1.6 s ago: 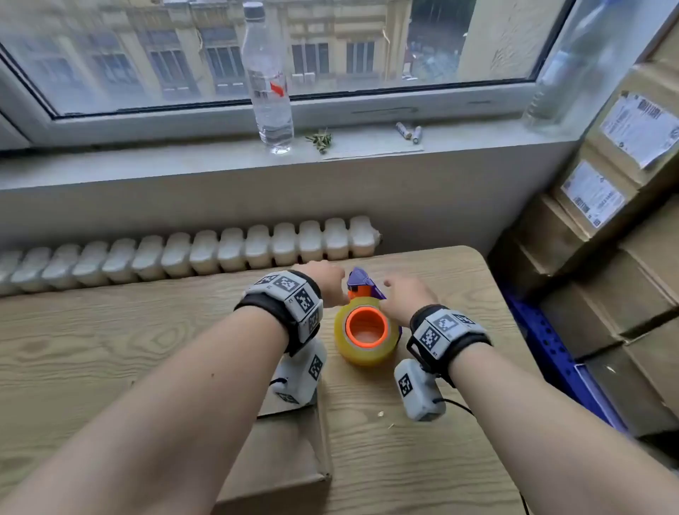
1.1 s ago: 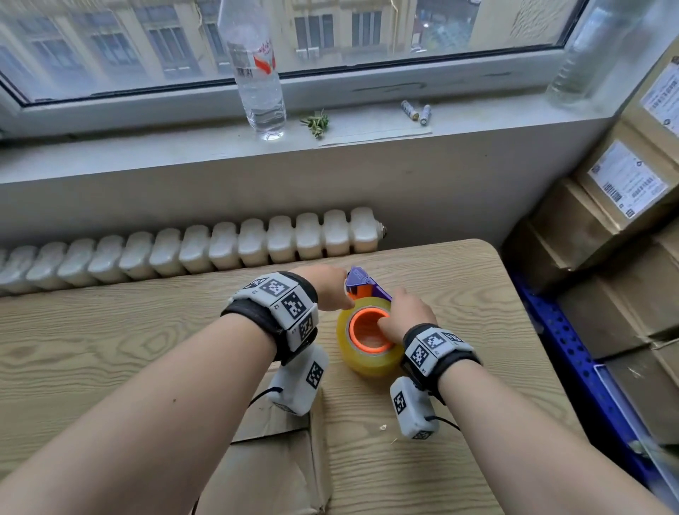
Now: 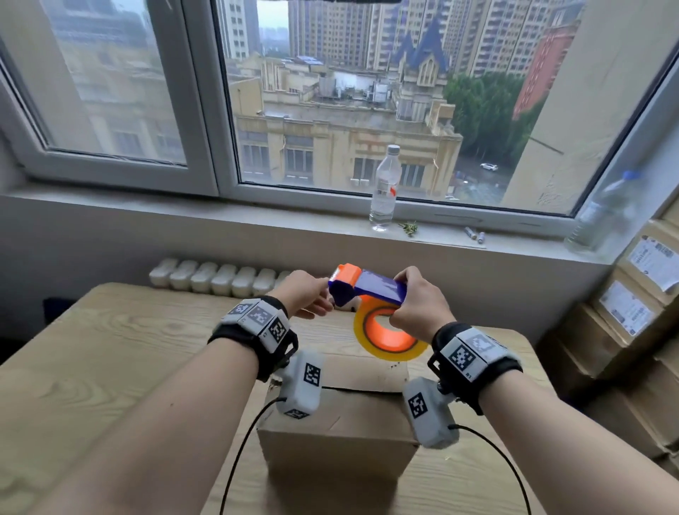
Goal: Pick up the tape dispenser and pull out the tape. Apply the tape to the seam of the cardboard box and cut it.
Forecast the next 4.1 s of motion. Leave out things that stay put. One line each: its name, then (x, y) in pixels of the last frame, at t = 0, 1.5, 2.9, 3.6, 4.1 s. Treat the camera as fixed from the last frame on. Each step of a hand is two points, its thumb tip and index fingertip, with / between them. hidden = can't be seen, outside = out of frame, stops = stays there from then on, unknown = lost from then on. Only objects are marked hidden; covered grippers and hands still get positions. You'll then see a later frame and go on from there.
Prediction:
blue and orange tape dispenser with tape roll: (382, 310) (325, 348) (320, 381) (315, 380) (314, 382)
left hand: (328, 283)/(329, 298) (270, 331)/(264, 338) (257, 376)/(246, 396) (265, 383)/(265, 398) (267, 384)/(273, 398)
right hand: (397, 315)/(393, 286) (329, 353)/(296, 314) (324, 376)/(284, 354) (315, 374)/(279, 356) (317, 377)/(279, 356)

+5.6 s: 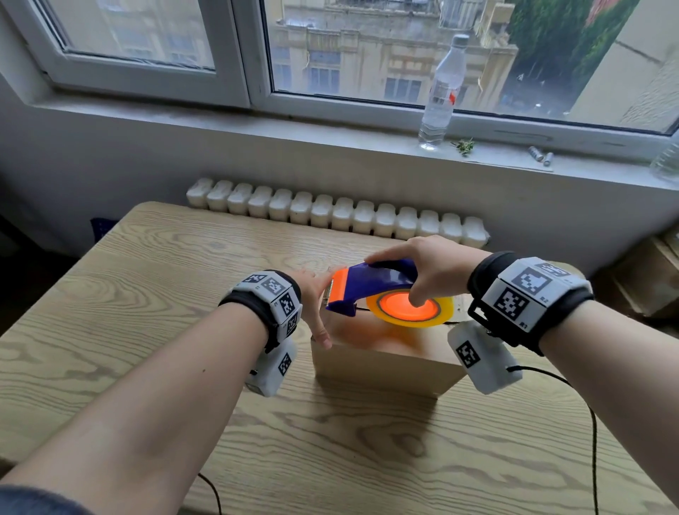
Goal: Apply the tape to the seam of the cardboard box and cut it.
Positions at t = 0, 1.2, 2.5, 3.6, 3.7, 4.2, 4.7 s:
blue and orange tape dispenser with tape roll: (390, 294) (471, 311) (592, 337) (618, 343) (621, 344) (646, 357) (648, 370)
left hand: (326, 349)/(338, 270) (347, 341)/(345, 260) (389, 353)/(380, 269) (474, 372)/(466, 283) stops
right hand: (415, 297)/(363, 259) (467, 302)/(416, 254) (565, 323)/(504, 272) (565, 338)/(546, 305) (574, 334)/(557, 310) (598, 347)/(588, 322) (630, 363)/(613, 343)

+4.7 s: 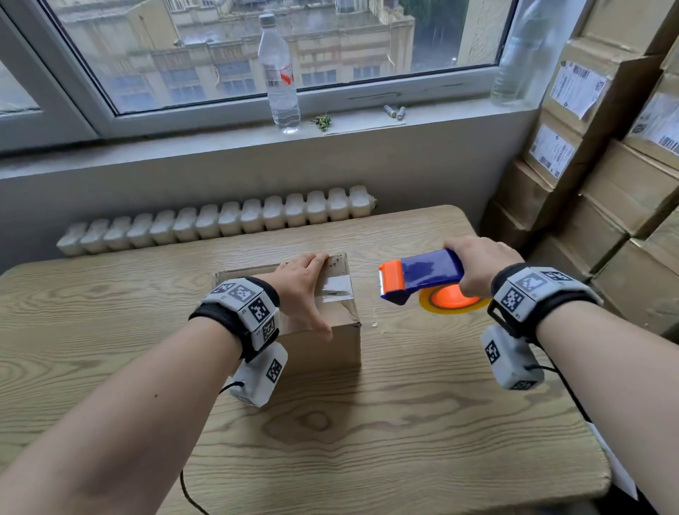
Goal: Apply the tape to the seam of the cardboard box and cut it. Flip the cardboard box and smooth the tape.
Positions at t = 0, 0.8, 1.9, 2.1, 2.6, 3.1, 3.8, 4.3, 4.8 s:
blue and orange tape dispenser with tape roll: (435, 281) (396, 278) (395, 289) (399, 298) (388, 303) (345, 295) stops
small brown cardboard box: (306, 321) (306, 321) (306, 321) (306, 321) (306, 321) (306, 321) (277, 316) (278, 313) (250, 287)
left hand: (332, 334)/(326, 249) (360, 288)/(343, 240) (357, 280)/(346, 239) (357, 281)/(346, 240) (366, 272)/(342, 234) (292, 279)/(257, 242) (256, 307)/(233, 272) (221, 290)/(216, 286) (220, 309)/(206, 299)
right hand: (467, 278)/(451, 265) (421, 270)/(401, 257) (409, 277)/(390, 274) (417, 282)/(401, 286) (410, 304)/(413, 301) (337, 241)/(358, 237) (277, 300)/(310, 248) (309, 275)/(328, 243) (267, 283)/(288, 236)

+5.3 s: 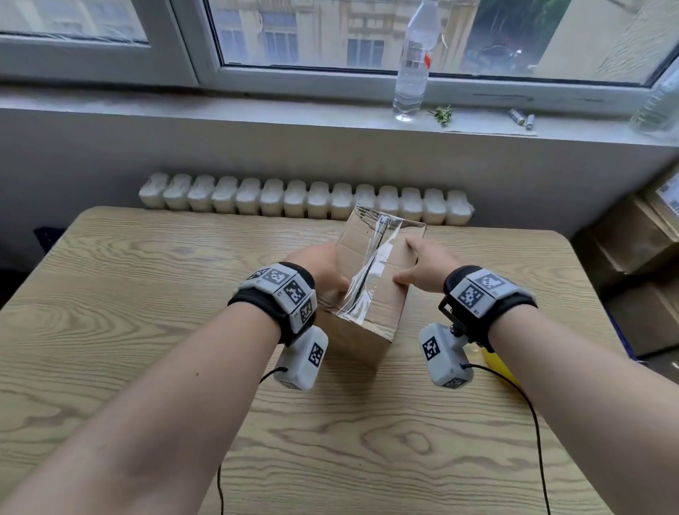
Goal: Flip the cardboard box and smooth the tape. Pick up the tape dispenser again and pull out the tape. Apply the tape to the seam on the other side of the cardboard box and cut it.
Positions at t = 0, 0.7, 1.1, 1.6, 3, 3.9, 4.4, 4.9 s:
blue and orange tape dispenser with tape roll: (499, 366) (499, 366) (499, 366) (499, 366) (525, 335) (498, 269) (433, 266) (428, 286)
left hand: (349, 286)/(337, 265) (359, 311)/(334, 261) (353, 266)/(338, 267) (387, 230)/(371, 202) (486, 280)/(473, 287) (419, 229)/(424, 240) (347, 248)/(357, 246) (297, 255)/(301, 262)
right hand: (394, 276)/(408, 248) (362, 292)/(400, 221) (397, 228)/(419, 204) (445, 249)/(439, 239) (531, 321)/(532, 310) (496, 270)/(490, 224) (432, 270)/(406, 211) (430, 284)/(387, 232)

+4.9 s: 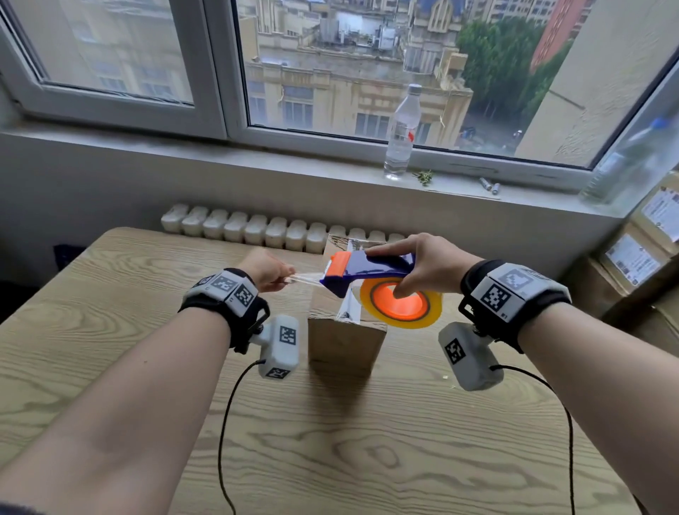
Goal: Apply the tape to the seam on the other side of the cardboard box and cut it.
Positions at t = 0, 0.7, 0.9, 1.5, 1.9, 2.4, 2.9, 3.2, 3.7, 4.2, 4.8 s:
blue and orange tape dispenser with tape roll: (388, 289) (380, 311) (379, 311) (374, 311) (373, 309) (370, 307) (407, 312) (457, 319) (451, 327) (445, 331) (456, 337)
small brown cardboard box: (346, 319) (346, 319) (346, 319) (346, 319) (346, 319) (346, 319) (346, 319) (346, 319) (346, 319) (346, 319) (354, 302)
left hand: (292, 270)/(295, 275) (305, 307)/(287, 308) (304, 306)/(284, 310) (300, 310)/(297, 326) (319, 301)/(313, 312) (325, 306)/(314, 319) (318, 307)/(315, 319) (320, 309)/(315, 320) (323, 308)/(319, 312) (369, 319)/(308, 277) (373, 317)/(315, 279)
right hand: (394, 293)/(364, 252) (384, 311)/(347, 281) (385, 311)/(346, 283) (377, 305)/(339, 285) (375, 305)/(339, 285) (373, 304)/(337, 281) (407, 314)/(368, 279) (461, 327)/(417, 285) (458, 332)/(410, 296) (458, 337)/(410, 296) (482, 349)/(428, 299)

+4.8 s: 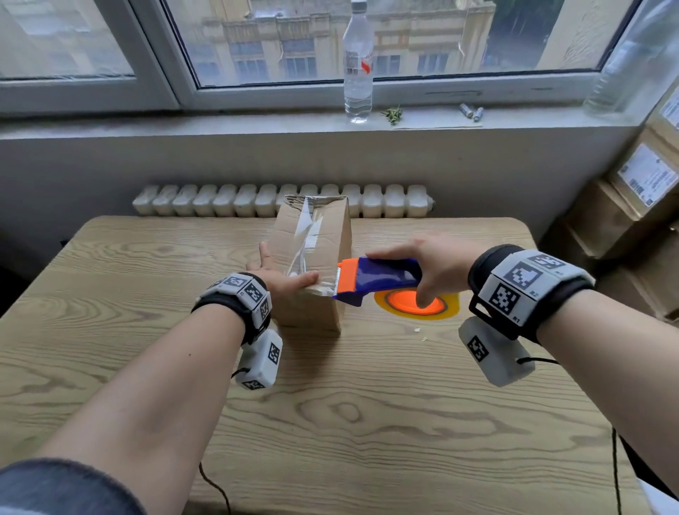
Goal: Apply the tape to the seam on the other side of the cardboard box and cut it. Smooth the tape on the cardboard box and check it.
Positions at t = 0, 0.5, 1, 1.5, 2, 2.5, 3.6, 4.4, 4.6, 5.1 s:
blue and orange tape dispenser with tape roll: (401, 289) (410, 305) (391, 313) (399, 319) (385, 334) stops
left hand: (317, 277)/(259, 244) (320, 272)/(261, 252) (319, 274)/(260, 245) (317, 273)/(261, 245) (285, 267)/(264, 239) (291, 290)/(285, 245) (261, 299)/(287, 249) (261, 240)/(253, 232) (261, 239)/(272, 226) (299, 227)/(286, 215)
right hand: (423, 299)/(365, 251) (431, 304)/(373, 278) (395, 306)/(361, 286) (405, 322)/(402, 304) (399, 282)/(389, 268) (296, 292)/(309, 271) (331, 299)/(309, 270) (325, 244)/(325, 231) (330, 241)/(328, 226) (313, 230)/(339, 188)

